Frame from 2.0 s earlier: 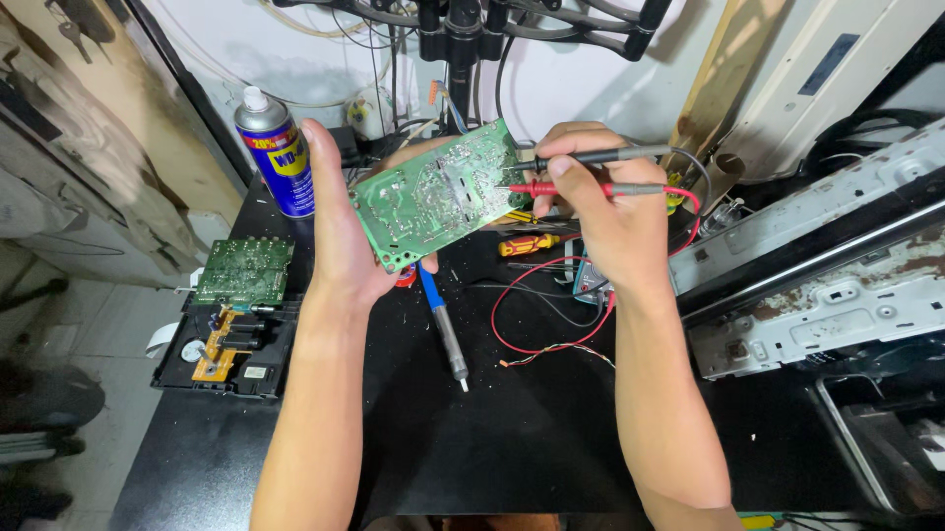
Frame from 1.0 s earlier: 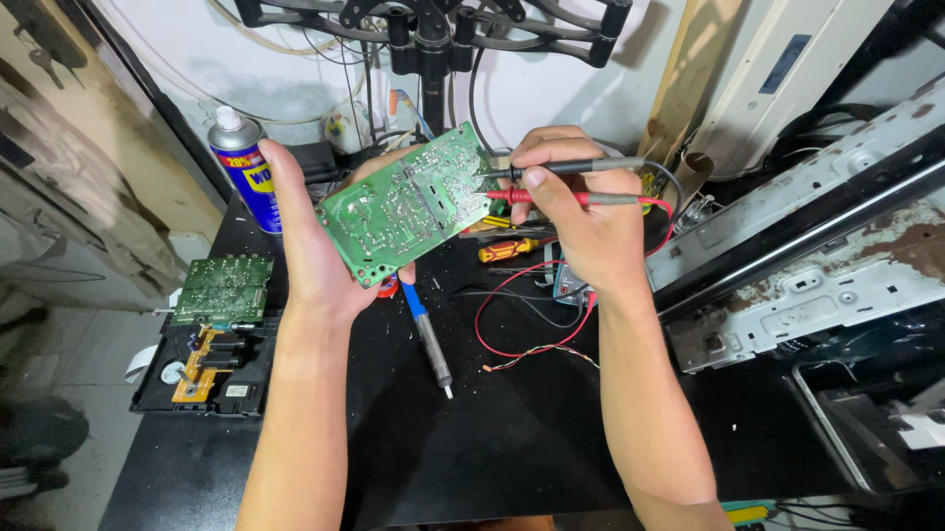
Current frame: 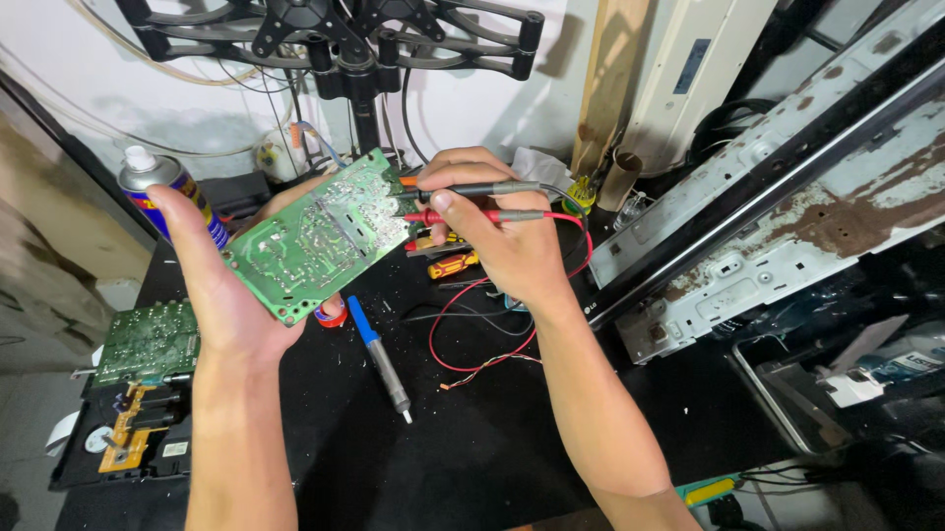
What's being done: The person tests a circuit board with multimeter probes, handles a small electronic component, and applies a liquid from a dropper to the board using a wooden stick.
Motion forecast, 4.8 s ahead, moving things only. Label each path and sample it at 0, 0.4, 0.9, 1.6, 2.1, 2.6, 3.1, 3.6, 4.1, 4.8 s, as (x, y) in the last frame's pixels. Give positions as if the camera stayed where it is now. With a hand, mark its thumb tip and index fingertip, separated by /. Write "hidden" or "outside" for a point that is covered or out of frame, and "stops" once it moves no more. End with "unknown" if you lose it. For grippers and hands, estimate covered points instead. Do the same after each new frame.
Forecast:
black multimeter probe: (472, 189) (480, 188) (474, 190) (468, 198) (460, 202) (460, 199) (456, 202) (458, 201) (452, 207) (452, 205)
right hand: (442, 200)/(429, 188) (445, 195)/(436, 186) (444, 199)/(433, 190) (433, 206)/(418, 196) (425, 209)/(412, 197) (425, 207)/(411, 191) (421, 209)/(407, 192) (422, 206)/(408, 190) (415, 213)/(402, 193) (418, 214)/(405, 203)

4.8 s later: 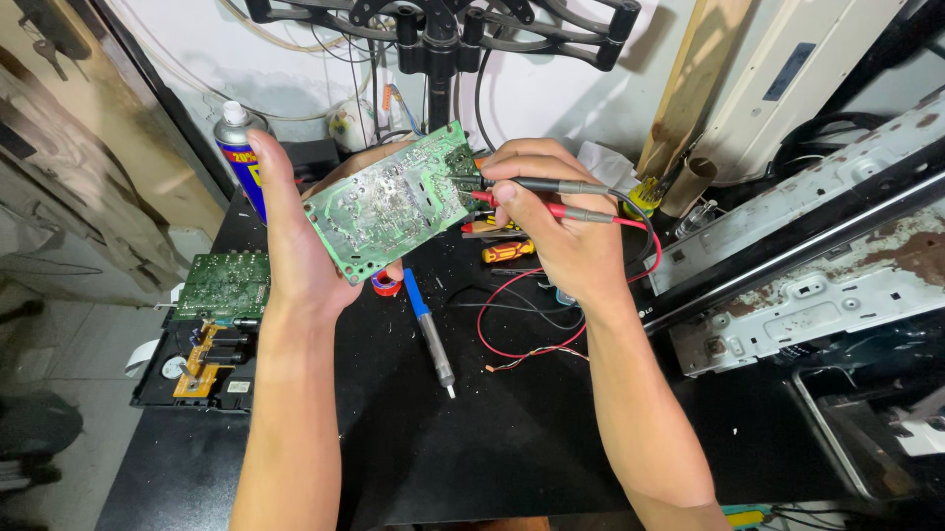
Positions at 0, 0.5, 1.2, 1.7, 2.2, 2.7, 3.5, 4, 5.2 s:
right hand: (503, 189)/(491, 177) (502, 189)/(492, 179) (502, 186)/(490, 170) (503, 185)/(490, 159) (505, 184)/(492, 162) (504, 185)/(491, 167) (503, 187)/(490, 169) (499, 189)/(487, 172) (500, 185)/(487, 157)

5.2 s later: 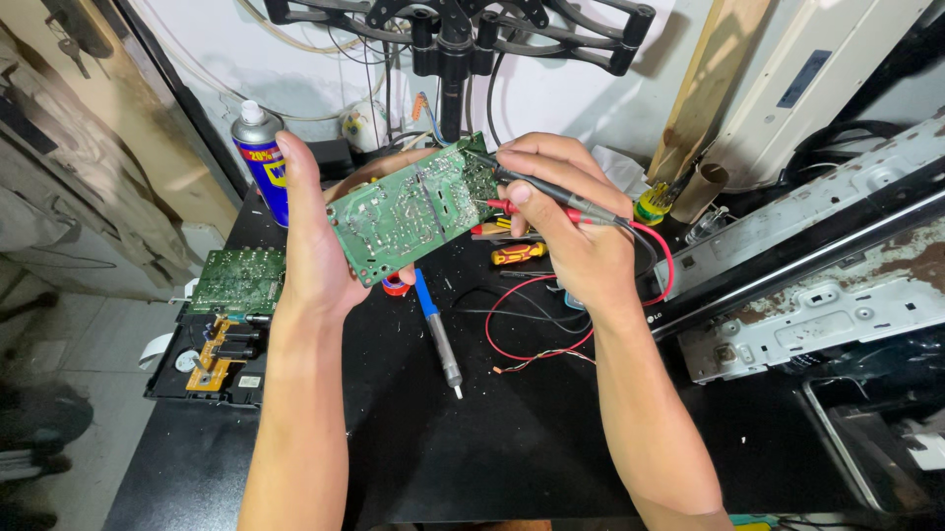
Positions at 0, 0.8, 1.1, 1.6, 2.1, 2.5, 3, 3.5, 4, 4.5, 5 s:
green circuit board: (412, 208) (404, 199) (404, 197) (404, 197) (402, 197) (403, 195) (404, 195) (386, 179) (384, 164) (389, 165) (391, 169)
red multimeter probe: (561, 214) (559, 211) (558, 215) (557, 216) (556, 218) (555, 220) (555, 219) (555, 220) (543, 223) (534, 230) (535, 228)
black multimeter probe: (551, 189) (563, 185) (563, 187) (563, 186) (562, 190) (565, 192) (570, 193) (573, 192) (553, 197) (545, 207) (548, 205)
left hand: (269, 129)/(431, 158) (252, 127)/(424, 148) (246, 128)/(423, 146) (246, 127)/(425, 147) (243, 126)/(421, 145) (242, 126)/(423, 141) (247, 126)/(422, 142) (214, 133)/(393, 126) (190, 144)/(384, 106) (202, 142)/(390, 113) (199, 148)/(388, 116)
right hand: (517, 188)/(505, 160) (525, 178)/(512, 164) (530, 179)/(515, 165) (529, 177)/(514, 167) (526, 179)/(515, 173) (527, 180)/(518, 173) (530, 182)/(525, 176) (536, 182)/(528, 170) (518, 190)/(513, 173) (511, 195)/(507, 180) (507, 194)/(499, 182)

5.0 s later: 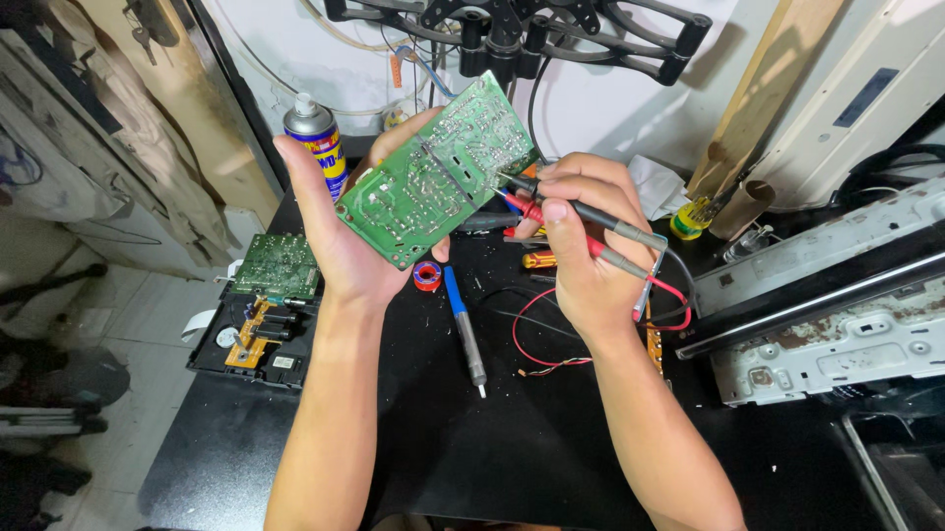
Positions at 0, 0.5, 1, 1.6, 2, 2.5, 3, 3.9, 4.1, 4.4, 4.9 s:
green circuit board: (439, 170) (436, 173) (438, 188) (445, 210) (443, 211) (444, 217) (449, 224) (443, 213) (440, 212) (439, 208) (432, 188)
red multimeter probe: (579, 236) (582, 237) (598, 235) (590, 232) (589, 235) (582, 237) (577, 236) (584, 235) stops
black multimeter probe: (594, 214) (594, 210) (606, 204) (601, 196) (598, 200) (583, 205) (576, 206) (585, 205) (586, 203) (589, 202) (595, 199)
left hand: (263, 140)/(439, 117) (264, 138)/(437, 119) (275, 122)/(458, 133) (312, 114)/(472, 164) (305, 114)/(467, 164) (309, 114)/(473, 167) (337, 118)/(478, 175) (304, 118)/(466, 159) (301, 114)/(464, 155) (298, 111)/(465, 153) (270, 120)/(444, 132)
right hand: (553, 200)/(545, 188) (556, 205)/(558, 185) (562, 205)/(576, 193) (557, 208)/(568, 195) (553, 211)/(562, 199) (542, 215)/(542, 211) (535, 220)/(533, 214) (545, 211)/(545, 201) (548, 210)/(549, 199) (547, 209)/(551, 199) (553, 203)/(560, 191)

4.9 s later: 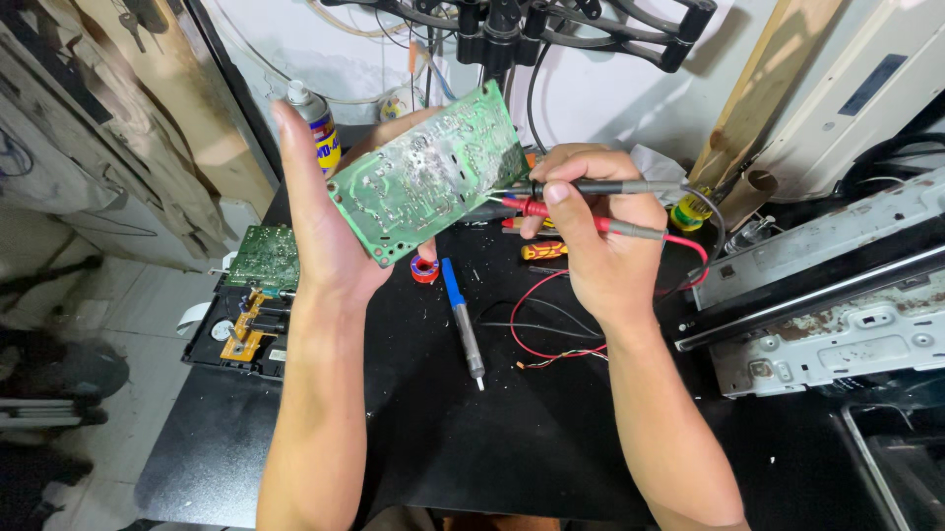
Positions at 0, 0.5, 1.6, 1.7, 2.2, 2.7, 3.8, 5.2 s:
green circuit board: (428, 174) (430, 159) (430, 173) (430, 171) (426, 171) (426, 166) (429, 169) (494, 162)
red multimeter probe: (588, 220) (591, 218) (588, 219) (588, 220) (587, 220) (589, 220) (589, 224) (630, 191)
black multimeter probe: (596, 186) (606, 188) (603, 188) (603, 188) (599, 190) (607, 194) (601, 196) (649, 132)
left hand: (259, 103)/(441, 117) (258, 104)/(437, 102) (254, 109)/(438, 110) (253, 109)/(437, 109) (248, 111)/(438, 108) (240, 110)/(440, 112) (246, 118)/(440, 106) (365, 147)/(482, 110)
right hand: (553, 191)/(561, 178) (567, 184)/(573, 178) (558, 185)/(556, 176) (559, 185)/(557, 174) (555, 188)/(549, 176) (565, 185)/(561, 172) (559, 188)/(557, 175) (616, 155)/(606, 120)

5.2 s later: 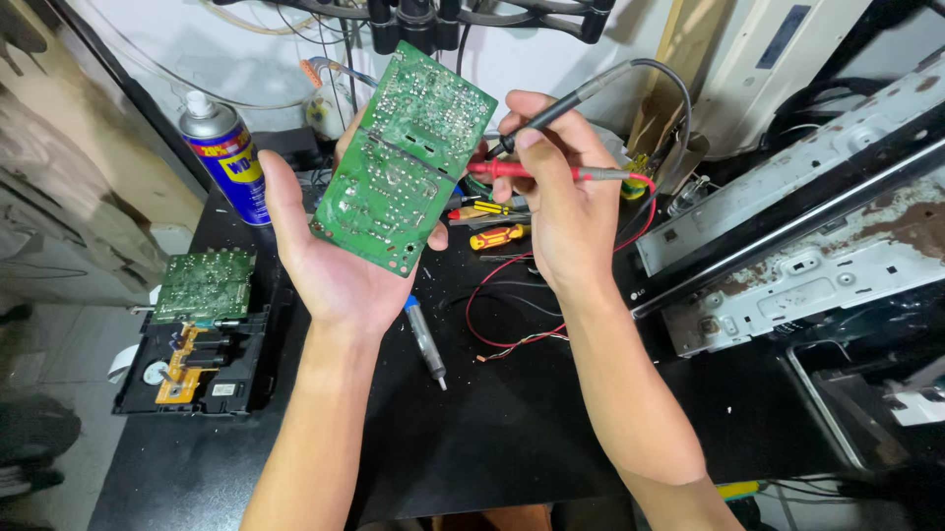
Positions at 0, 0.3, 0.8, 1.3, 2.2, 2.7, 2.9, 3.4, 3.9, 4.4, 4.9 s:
green circuit board: (405, 158) (388, 152) stops
red multimeter probe: (549, 171) (580, 171) (575, 183) (574, 185) (561, 199) stops
black multimeter probe: (558, 109) (585, 120) (593, 126) (592, 130) (572, 160) (566, 163) (566, 164) (568, 163) stops
left hand: (256, 158)/(384, 104) (227, 161)/(361, 92) (225, 172)/(361, 101) (225, 174)/(365, 104) (224, 169)/(370, 105) (224, 170)/(371, 103) (222, 170)/(370, 103) (227, 174)/(370, 104) (277, 177)/(365, 109) (292, 180)/(373, 102) (285, 182)/(362, 98)
right hand: (529, 136)/(515, 101) (558, 127)/(545, 98) (564, 142)/(553, 121) (560, 144)/(551, 122) (530, 166)/(528, 144) (527, 169)/(525, 147) (527, 169)/(525, 147) (527, 168)/(526, 148) (530, 166)/(527, 146) stops

